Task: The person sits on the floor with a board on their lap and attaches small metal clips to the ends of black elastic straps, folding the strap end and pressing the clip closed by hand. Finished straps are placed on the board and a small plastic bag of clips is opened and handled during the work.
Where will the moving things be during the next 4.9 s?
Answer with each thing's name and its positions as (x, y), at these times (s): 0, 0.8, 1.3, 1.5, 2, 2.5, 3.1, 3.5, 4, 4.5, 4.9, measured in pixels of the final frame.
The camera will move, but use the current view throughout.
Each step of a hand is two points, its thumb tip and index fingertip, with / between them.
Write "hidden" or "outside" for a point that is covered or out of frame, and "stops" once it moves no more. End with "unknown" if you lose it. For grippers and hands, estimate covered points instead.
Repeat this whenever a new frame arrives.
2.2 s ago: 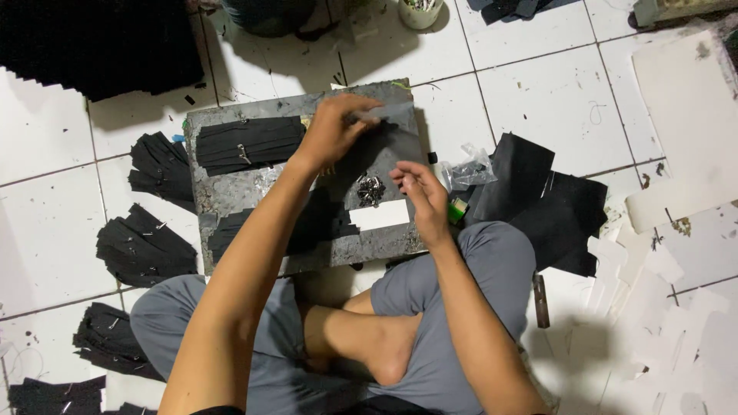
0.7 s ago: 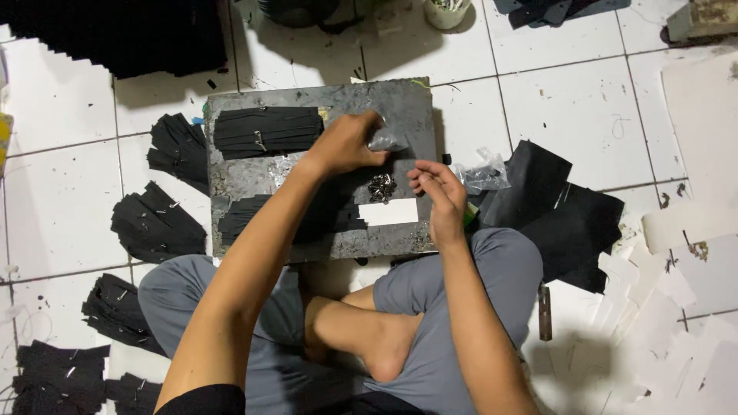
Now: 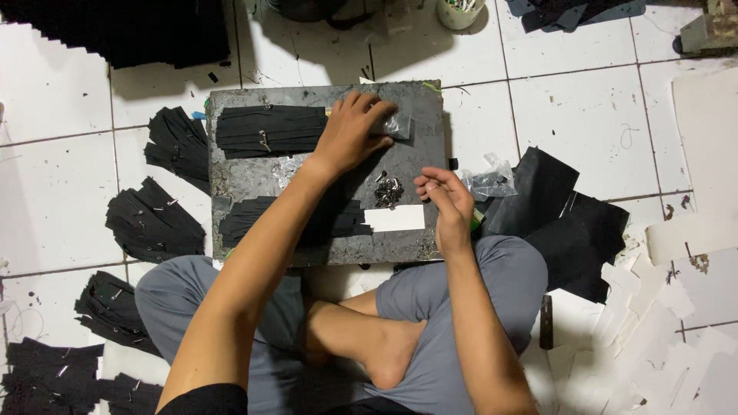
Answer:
black elastic strap: hidden hidden hidden hidden hidden (359, 222) (371, 216) (345, 223) (312, 247) (354, 234) (351, 238)
left hand: (388, 142)/(393, 107) (268, 196)/(272, 188) (257, 201)/(262, 200) (268, 203)/(273, 201) (350, 234)/(349, 228) (347, 226)/(347, 217) (336, 217)/(338, 215) (300, 187)/(302, 184) (303, 198)/(302, 181) (356, 217)/(352, 207) (349, 222)/(350, 221)
right hand: (429, 184)/(425, 171) (398, 209)/(394, 201) (404, 204)/(401, 203) (402, 208)/(399, 207) (386, 230)/(384, 221) (407, 222)/(405, 215) (432, 213)/(440, 202) (392, 237)/(390, 242) (325, 281)/(323, 282) (354, 217)/(355, 207) (363, 222)/(363, 219)

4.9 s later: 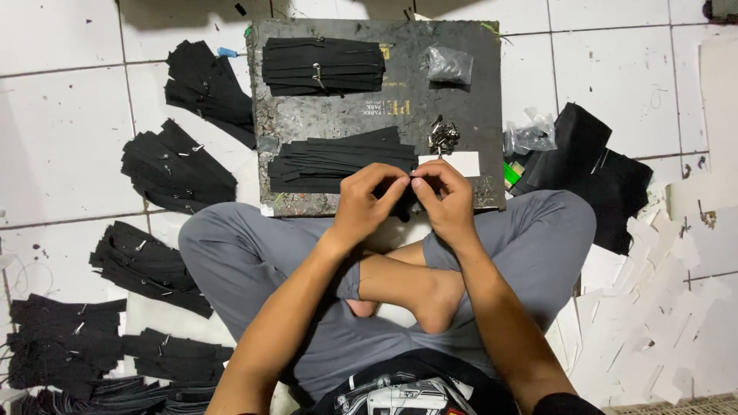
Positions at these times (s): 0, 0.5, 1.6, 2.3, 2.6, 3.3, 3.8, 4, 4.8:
small metal clip: hidden hidden hidden (441, 169) (424, 175) (421, 179) (419, 183) (417, 183) (412, 188)
left hand: (406, 178)/(407, 177) (397, 177)/(401, 178) (387, 180)/(391, 175) (385, 179)/(392, 175) (390, 181)/(396, 176) (387, 180)/(392, 173) (397, 187)/(402, 183) (400, 189)/(403, 185) (408, 197)/(405, 196)
right hand: (414, 180)/(413, 177) (407, 181)/(408, 177) (430, 126)/(431, 125) (451, 168)/(443, 156) (440, 166)/(430, 157) (433, 179)/(424, 167) (427, 182)/(424, 176) (425, 186)/(422, 178) (416, 192)/(415, 186)

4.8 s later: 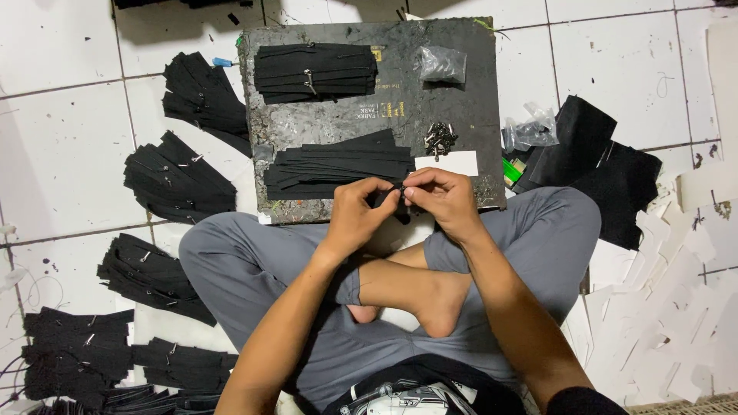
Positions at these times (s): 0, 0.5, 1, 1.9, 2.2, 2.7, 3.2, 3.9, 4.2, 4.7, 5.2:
right hand: (405, 190)/(405, 183) (407, 185)/(407, 177) (406, 183)/(402, 180) (406, 185)/(399, 185) (406, 185)/(398, 185) (410, 182)/(404, 182) (408, 187)/(401, 187) (412, 181)/(406, 178) (411, 181)/(406, 167) (406, 188)/(404, 184) (405, 187)/(405, 183)

